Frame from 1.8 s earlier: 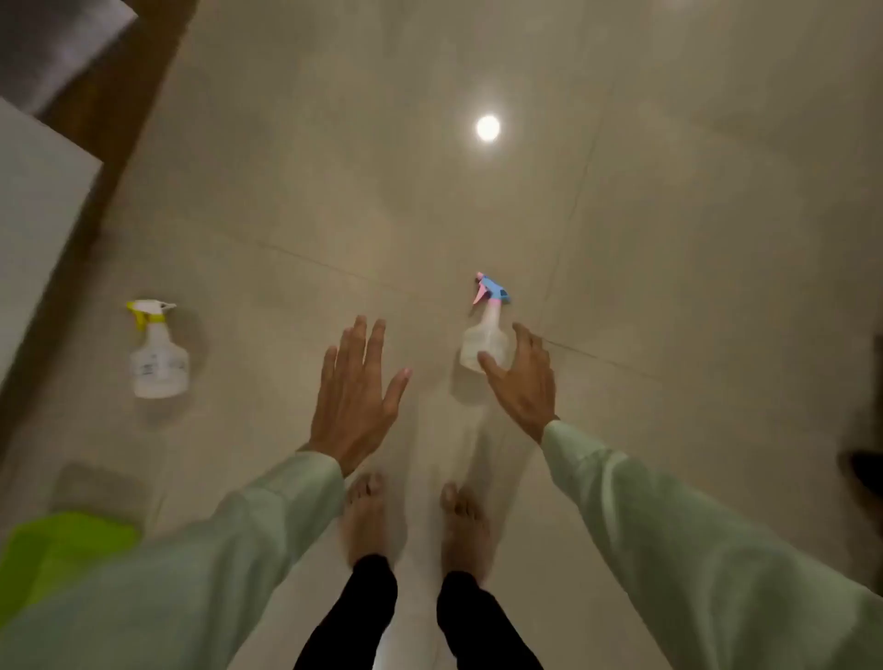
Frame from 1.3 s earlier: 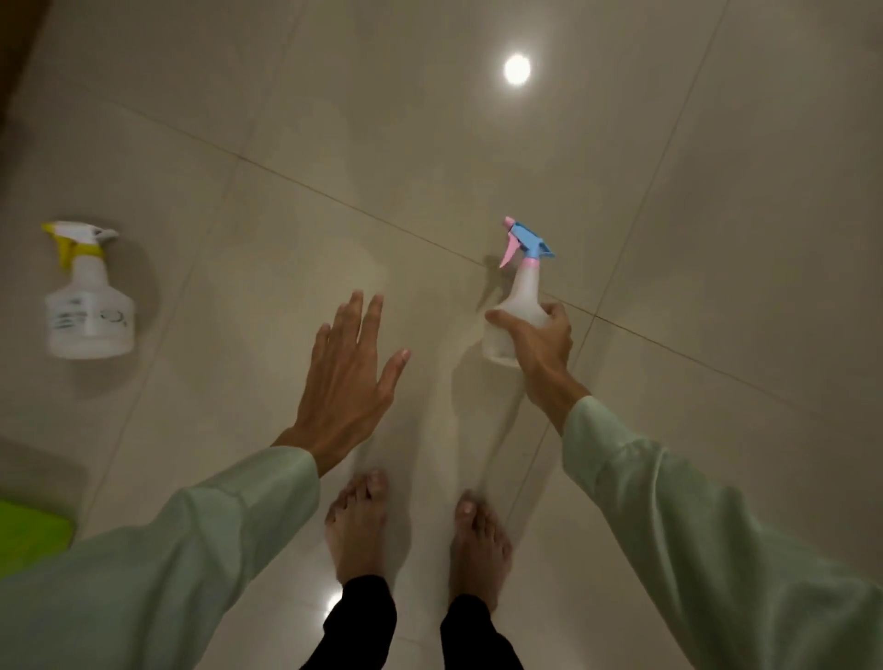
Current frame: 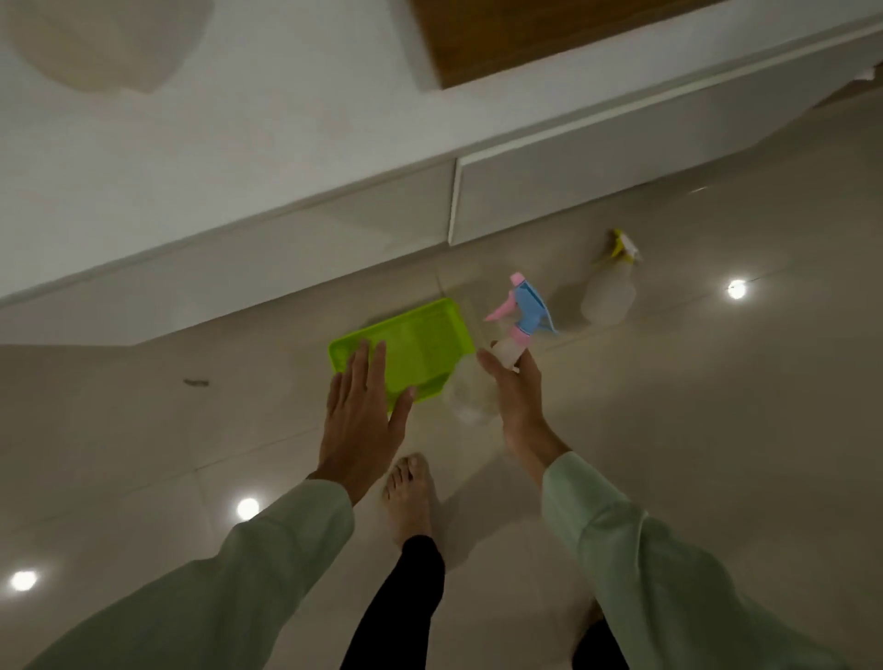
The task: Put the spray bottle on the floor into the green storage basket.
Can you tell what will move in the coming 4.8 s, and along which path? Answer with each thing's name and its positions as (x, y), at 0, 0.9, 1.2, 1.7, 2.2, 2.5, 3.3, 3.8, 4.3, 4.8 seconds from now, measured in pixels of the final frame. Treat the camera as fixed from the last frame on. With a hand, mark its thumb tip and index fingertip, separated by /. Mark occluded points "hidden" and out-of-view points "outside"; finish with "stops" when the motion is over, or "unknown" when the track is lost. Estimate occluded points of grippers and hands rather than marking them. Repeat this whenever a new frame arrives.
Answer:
spray bottle with blue and pink trigger: (490, 366) (424, 333) stops
spray bottle with yellow and white trigger: (610, 287) (610, 287) (610, 287) (610, 287) (604, 298) (600, 324) (362, 363) (355, 359) (361, 364) (361, 364)
left hand: (410, 387)/(378, 343) (383, 352)/(358, 320) (421, 341)/(395, 299) (594, 307)/(569, 270) (583, 282)/(561, 252) (569, 312)/(546, 279) (310, 389)/(276, 360) (316, 374)/(290, 351) (269, 380)/(238, 352) outside
right hand: (477, 357)/(486, 349) (421, 362)/(441, 331) (478, 354)/(498, 317) (628, 305)/(661, 288) (604, 272)/(612, 274) (594, 304)/(598, 301) (344, 363)/(373, 333) (346, 371)/(356, 352) (347, 396)/(366, 338) outside

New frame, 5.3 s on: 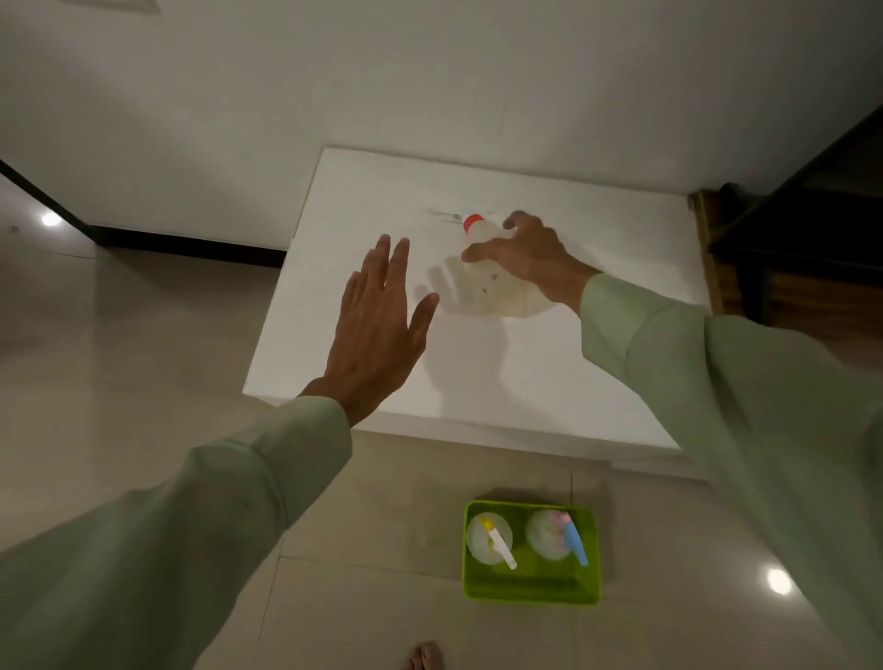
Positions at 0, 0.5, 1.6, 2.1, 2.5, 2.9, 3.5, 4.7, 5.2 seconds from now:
spray bottle with blue and pink trigger: (553, 535) (553, 535) (553, 535) (553, 535) (553, 535) (559, 536) (571, 543) (603, 563) (603, 563)
spray bottle with red collar and white trigger: (499, 269) (536, 370) (562, 588) (534, 574) (542, 578) (542, 578) (542, 578) (528, 566) (520, 570)
left hand: (433, 293)/(402, 242) (475, 409)/(446, 348) (527, 584)/(512, 529) (499, 564)/(480, 514) (504, 542)/(474, 536) (508, 532)/(492, 515) (516, 537)/(499, 509) (508, 551)/(483, 523) (475, 571)/(458, 535)
right hand: (459, 246)/(499, 230) (530, 375)/(543, 367) (551, 582)/(569, 569) (525, 589)/(545, 575) (599, 590)/(608, 558) (575, 541)/(579, 531) (574, 545)/(595, 535) (542, 574)/(544, 582) (600, 594)/(612, 585)

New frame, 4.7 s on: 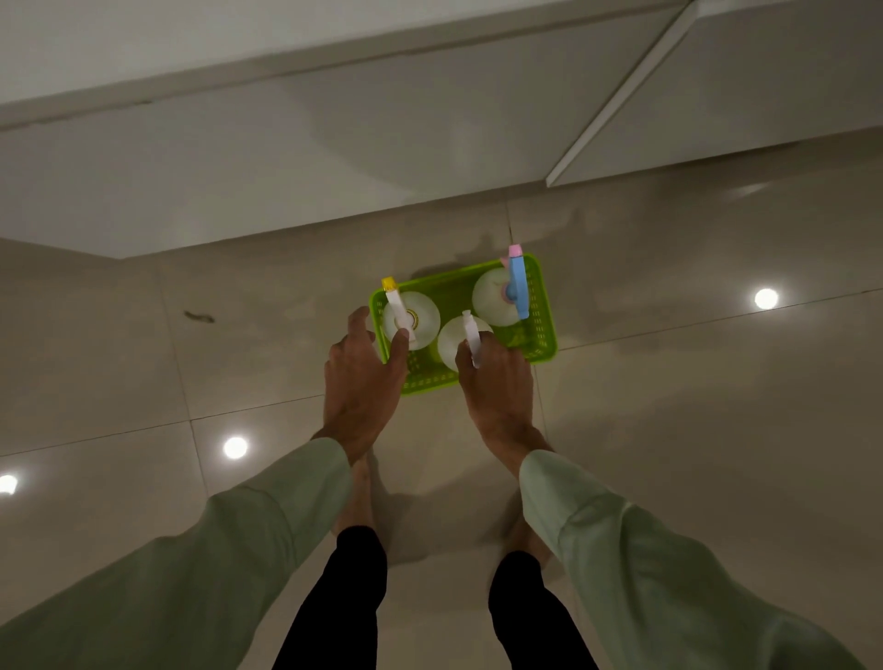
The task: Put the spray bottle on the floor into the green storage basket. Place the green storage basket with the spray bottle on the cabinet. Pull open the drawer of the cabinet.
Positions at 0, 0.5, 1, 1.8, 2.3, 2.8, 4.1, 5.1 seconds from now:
spray bottle with red collar and white trigger: (465, 343) outside stops
green storage basket: (462, 323) (462, 323) (462, 324) (401, 331) outside outside outside outside
white cabinet drawer: (324, 138) (324, 138) (324, 138) (324, 138) (324, 138) (324, 138) (251, 220) (222, 214)
left hand: (403, 327)/(368, 305) (380, 365)/(354, 332) (393, 370)/(375, 324) (181, 443)/(158, 313) outside outside outside (172, 342)/(145, 265)
right hand: (467, 342)/(475, 351) (544, 341)/(561, 328) (546, 337)/(534, 315) (624, 370)/(589, 346) outside outside (375, 188)/(337, 202) (326, 302)/(301, 242)

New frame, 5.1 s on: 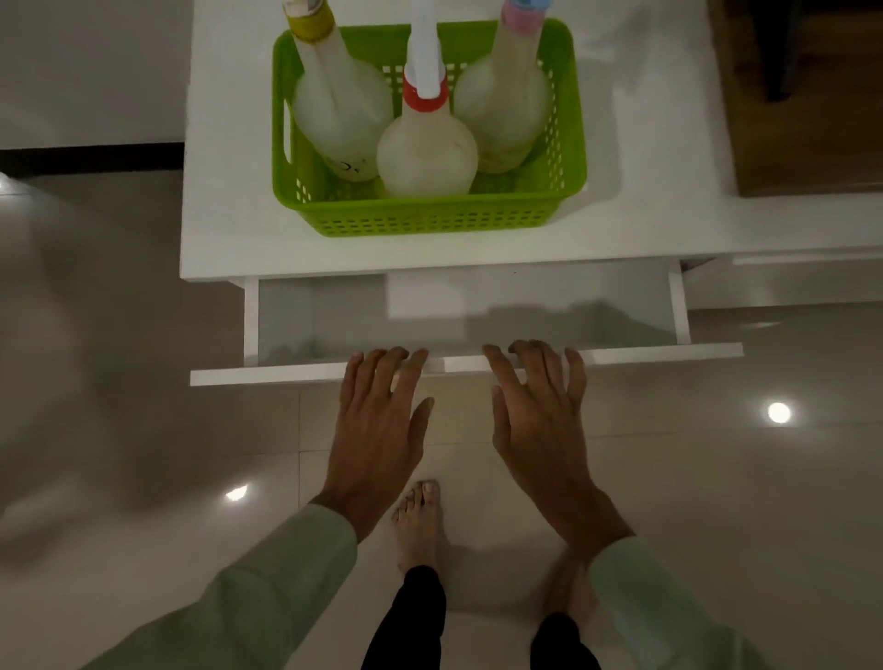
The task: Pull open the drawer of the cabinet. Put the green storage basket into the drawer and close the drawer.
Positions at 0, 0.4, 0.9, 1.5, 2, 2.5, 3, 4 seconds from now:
green storage basket: (429, 134) (429, 134) (429, 134) (429, 134) (429, 126) (466, 210) (504, 396) (472, 413)
white cabinet drawer: (466, 332) (469, 361) (471, 407) (473, 436) stops
left hand: (425, 398)/(418, 353) (424, 443)/(423, 416) (424, 539)/(427, 515) (368, 348)/(349, 310) (311, 187)/(281, 154) (316, 286)/(317, 241) (372, 473)/(376, 433) (391, 454)/(389, 441)
right hand: (511, 387)/(501, 350) (501, 431)/(495, 405) (523, 534)/(506, 510) (537, 342)/(550, 303) (551, 177)/(546, 152) (617, 284)/(593, 229) (632, 449)/(616, 396) (553, 411)/(550, 413)

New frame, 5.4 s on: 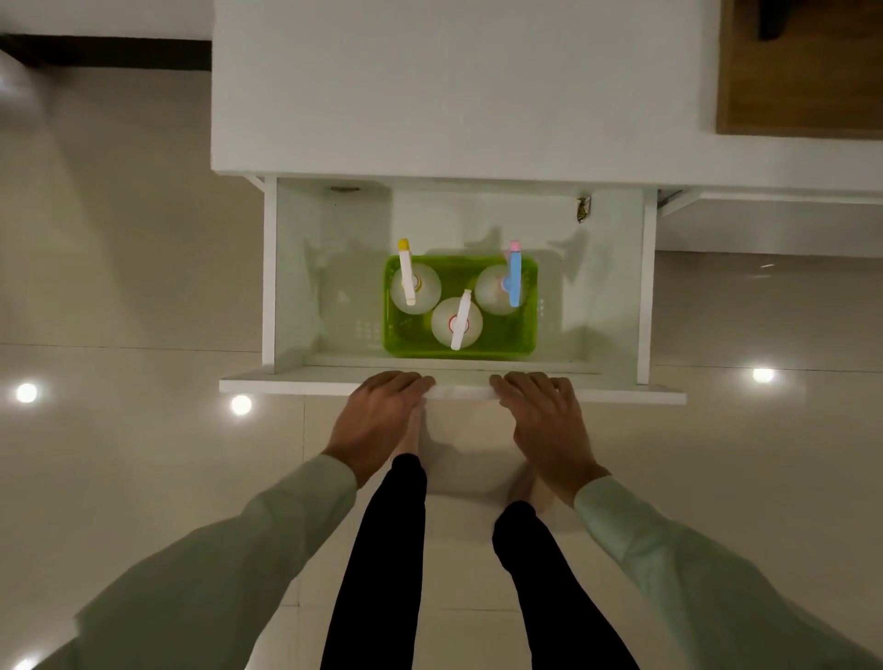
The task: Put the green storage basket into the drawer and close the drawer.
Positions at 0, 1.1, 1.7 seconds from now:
white cabinet drawer: (455, 325) (463, 206) (461, 199)
left hand: (403, 412)/(424, 386) (417, 206)/(429, 164) (411, 186)/(429, 147)
right hand: (530, 415)/(502, 385) (535, 206)/(517, 153) (524, 192)/(517, 153)

